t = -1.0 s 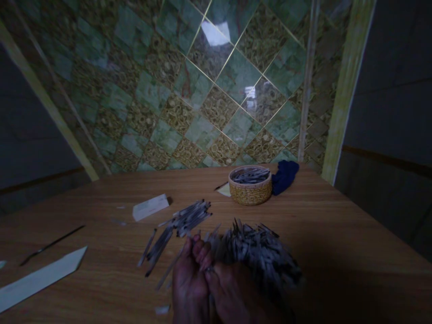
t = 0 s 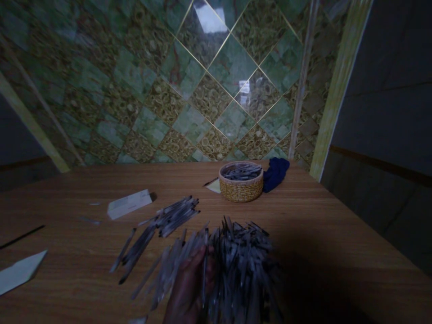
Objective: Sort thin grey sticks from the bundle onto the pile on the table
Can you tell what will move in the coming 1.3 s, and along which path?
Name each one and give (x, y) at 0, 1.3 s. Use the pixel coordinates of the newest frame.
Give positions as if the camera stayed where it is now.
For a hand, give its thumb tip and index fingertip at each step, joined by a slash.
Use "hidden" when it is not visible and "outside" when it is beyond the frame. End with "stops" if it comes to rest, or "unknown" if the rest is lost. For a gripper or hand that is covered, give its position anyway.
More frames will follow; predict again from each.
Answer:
thin grey stick: (205, 265) (217, 261)
left hand: (210, 247)/(213, 251) (210, 268)/(217, 255)
right hand: (270, 277)/(263, 269) (242, 243)/(249, 271)

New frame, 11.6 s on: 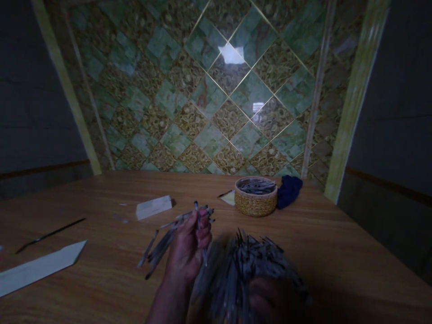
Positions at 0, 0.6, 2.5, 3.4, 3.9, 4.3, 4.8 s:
thin grey stick: (200, 234) (225, 288) hidden hidden hidden (256, 285) (254, 281)
left hand: (198, 213)/(202, 213) (239, 250)/(238, 260) unknown
right hand: (259, 296)/(257, 301) (284, 276)/(276, 272) unknown

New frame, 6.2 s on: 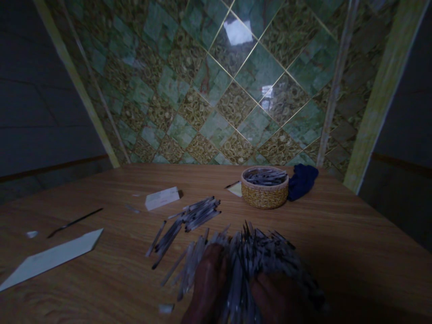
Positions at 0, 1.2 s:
left hand: (226, 256)/(228, 254) (229, 253)/(229, 245)
right hand: (257, 292)/(250, 288) (300, 260)/(301, 268)

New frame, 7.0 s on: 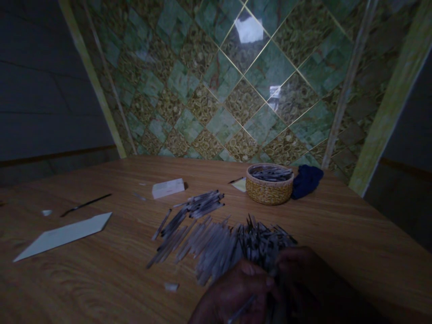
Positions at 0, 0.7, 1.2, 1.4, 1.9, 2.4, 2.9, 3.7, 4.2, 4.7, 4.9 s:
thin grey stick: (251, 300) (256, 297) (256, 297) (254, 297) (255, 299) (257, 304) (256, 306) (254, 301) (255, 299) (248, 296) (235, 282)
left hand: (274, 282)/(281, 305) (272, 283)/(279, 308) (274, 283)/(280, 308) (276, 283)/(281, 308) (277, 283)/(283, 308) (280, 289)/(285, 318) (283, 288)/(286, 318) (278, 281)/(285, 315) (278, 282)/(284, 312) (273, 276)/(275, 299) (257, 252)/(253, 271)
right hand: (280, 267)/(279, 280) (282, 272)/(277, 272) (279, 271)/(287, 282) (280, 275)/(282, 281) (284, 280)/(279, 274) (289, 286)/(286, 283) (290, 285)/(285, 282) (294, 273)/(295, 267) (286, 277)/(285, 275) (307, 239)/(308, 241) (318, 226)/(320, 229)

